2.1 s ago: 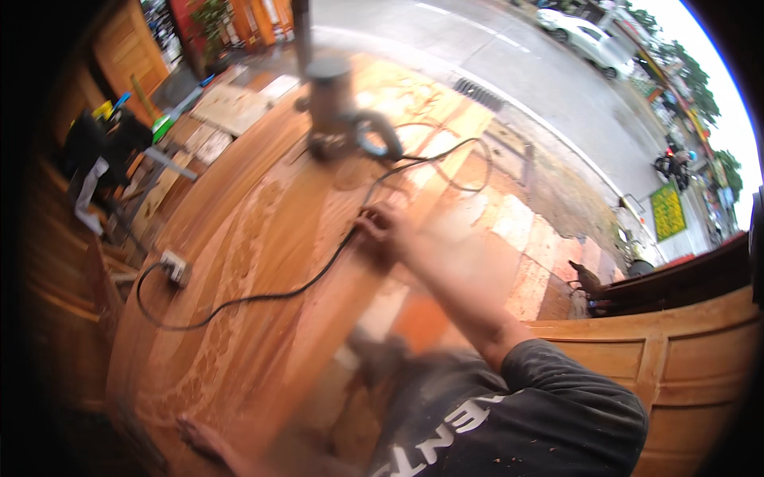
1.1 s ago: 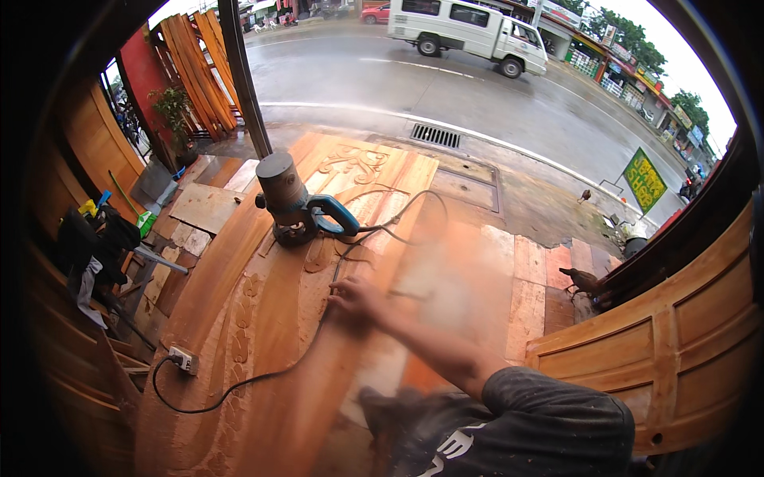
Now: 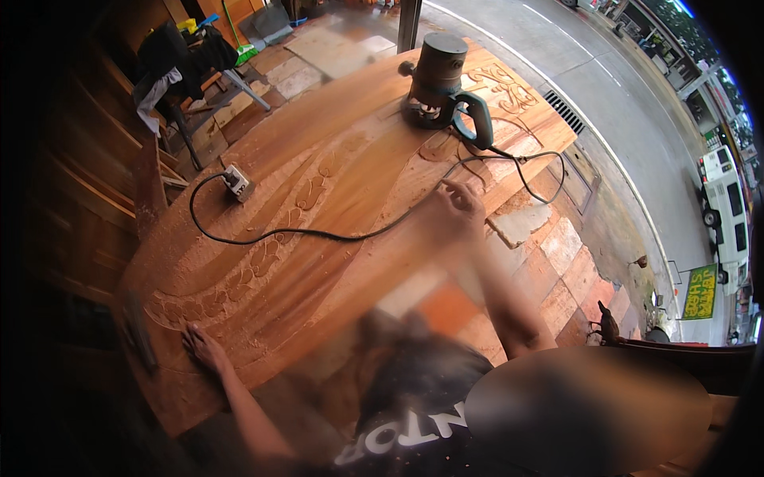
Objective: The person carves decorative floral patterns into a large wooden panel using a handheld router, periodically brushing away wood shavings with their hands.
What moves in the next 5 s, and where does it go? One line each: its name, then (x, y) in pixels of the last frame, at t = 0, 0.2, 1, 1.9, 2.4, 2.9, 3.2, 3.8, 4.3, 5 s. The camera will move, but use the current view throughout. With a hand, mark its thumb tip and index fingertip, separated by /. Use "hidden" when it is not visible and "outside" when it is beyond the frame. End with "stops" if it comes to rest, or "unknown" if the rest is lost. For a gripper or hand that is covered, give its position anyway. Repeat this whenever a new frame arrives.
teal and grey handheld wood router: (438, 86) (438, 86) (438, 86) (438, 86) (452, 96) (441, 103) (414, 115) (400, 129) (393, 124) (385, 105)
left hand: (196, 325)/(188, 323) (201, 325)/(193, 321) (207, 324)/(199, 318) (211, 341)/(205, 339) (388, 89)/(386, 80) (409, 63)/(410, 66) (377, 67)/(381, 71) (361, 68)/(367, 69) (352, 66)/(361, 64) (347, 66)/(346, 60)
right hand: (441, 193)/(447, 182) (442, 189)/(447, 175) (403, 153)/(405, 142) (397, 154)/(400, 139) (475, 124)/(486, 112) (465, 121)/(474, 111) (440, 123)/(450, 111) (433, 120)/(437, 114) (413, 114)/(421, 107) (425, 117)/(422, 107)

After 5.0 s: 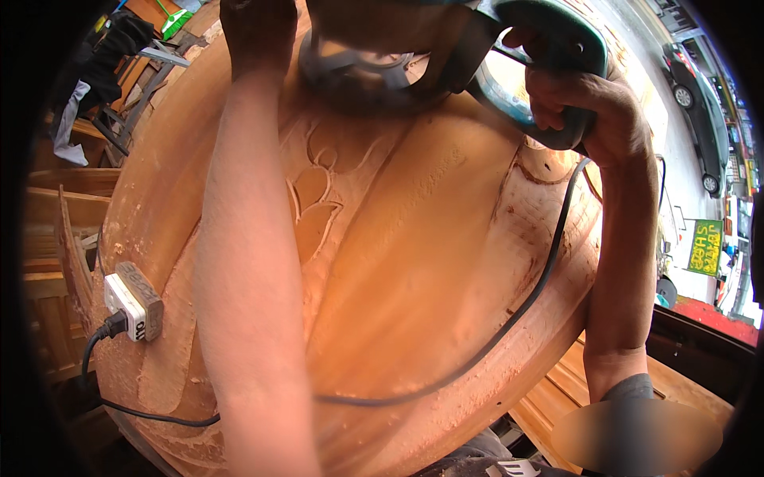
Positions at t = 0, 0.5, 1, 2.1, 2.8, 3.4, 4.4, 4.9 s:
teal and grey handheld wood router: (388, 33) (391, 36) (393, 33) (421, 20) (433, 23) (439, 31) (443, 40) (434, 33)
right hand: (544, 79)/(512, 41) (544, 81)/(520, 54) (542, 78)/(517, 51) (552, 72)/(538, 58) (563, 72)/(553, 71) (568, 86)/(553, 67) (577, 102)/(559, 82) (568, 88)/(552, 69)

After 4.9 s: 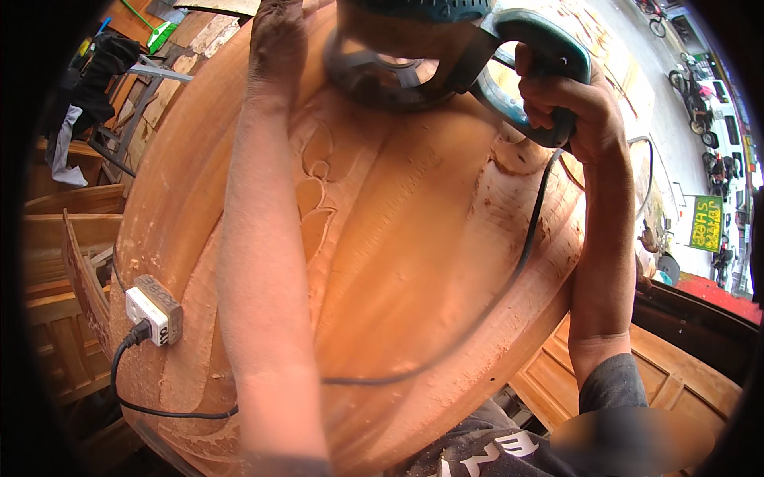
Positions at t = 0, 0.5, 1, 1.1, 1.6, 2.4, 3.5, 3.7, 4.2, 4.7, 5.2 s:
teal and grey handheld wood router: (406, 38) (399, 36) (410, 42) (411, 45) (409, 51) (391, 41) (399, 44) (404, 46) (404, 53) (394, 50) (390, 50)
right hand: (532, 85)/(518, 66) (525, 83)/(510, 64) (532, 94)/(518, 75) (534, 95)/(521, 80) (535, 100)/(521, 84) (516, 83)/(506, 73) (524, 92)/(511, 78) (528, 99)/(517, 83) (531, 106)/(519, 89) (524, 96)/(508, 75) (517, 99)/(508, 86)

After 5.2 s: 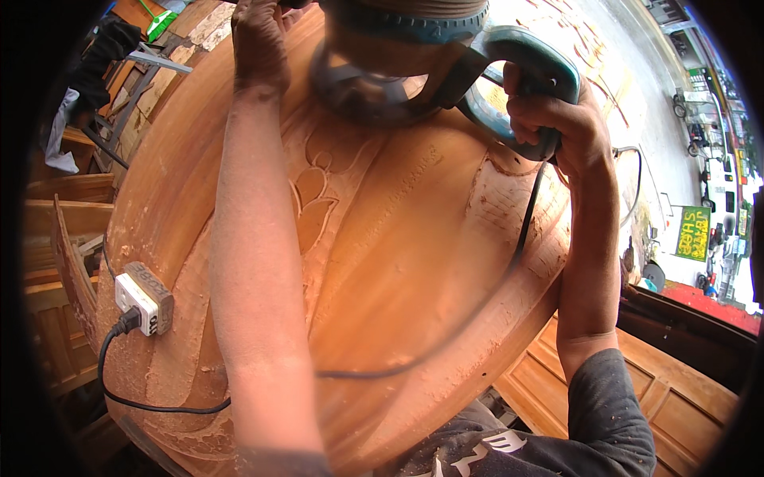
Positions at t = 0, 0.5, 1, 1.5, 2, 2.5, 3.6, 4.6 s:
teal and grey handheld wood router: (401, 50) (411, 54) (414, 37) (419, 21) (423, 15) (434, 25) (436, 28) (428, 8)
right hand: (516, 104)/(508, 91) (525, 115)/(516, 100) (527, 90)/(515, 81) (529, 78)/(522, 78) (527, 77)/(521, 73) (534, 86)/(527, 74) (542, 82)/(533, 77) (528, 71)/(520, 67)

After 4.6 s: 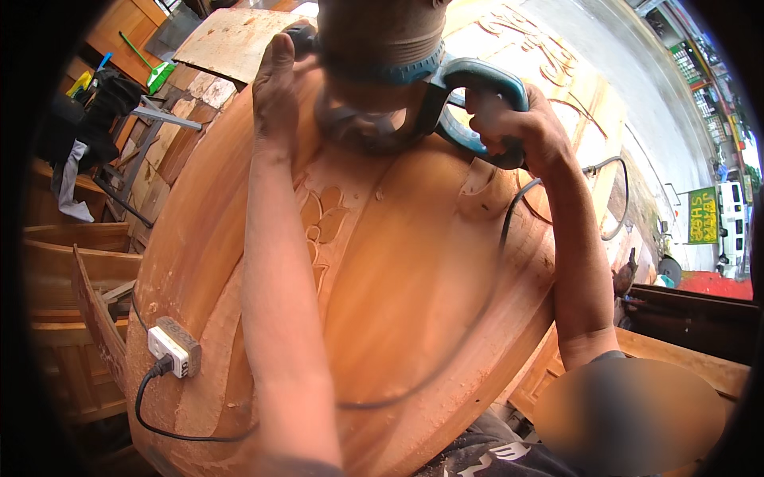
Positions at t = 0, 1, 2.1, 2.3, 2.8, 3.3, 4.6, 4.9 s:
teal and grey handheld wood router: (383, 76) (392, 90) (405, 92) (402, 90) (398, 78) (399, 74) (413, 86) (417, 86)
left hand: (284, 36)/(307, 30) (284, 39)/(297, 30) (293, 33)/(318, 24) (293, 31)/(318, 22) (294, 29)/(318, 21) (297, 26)/(322, 13) (297, 35)/(318, 26) (299, 34)/(320, 27)
right hand: (482, 121)/(477, 116) (493, 125)/(486, 115) (506, 124)/(497, 114) (502, 119)/(495, 113) (492, 110)/(487, 108) (492, 107)/(487, 103) (511, 118)/(501, 109) (516, 119)/(507, 109)

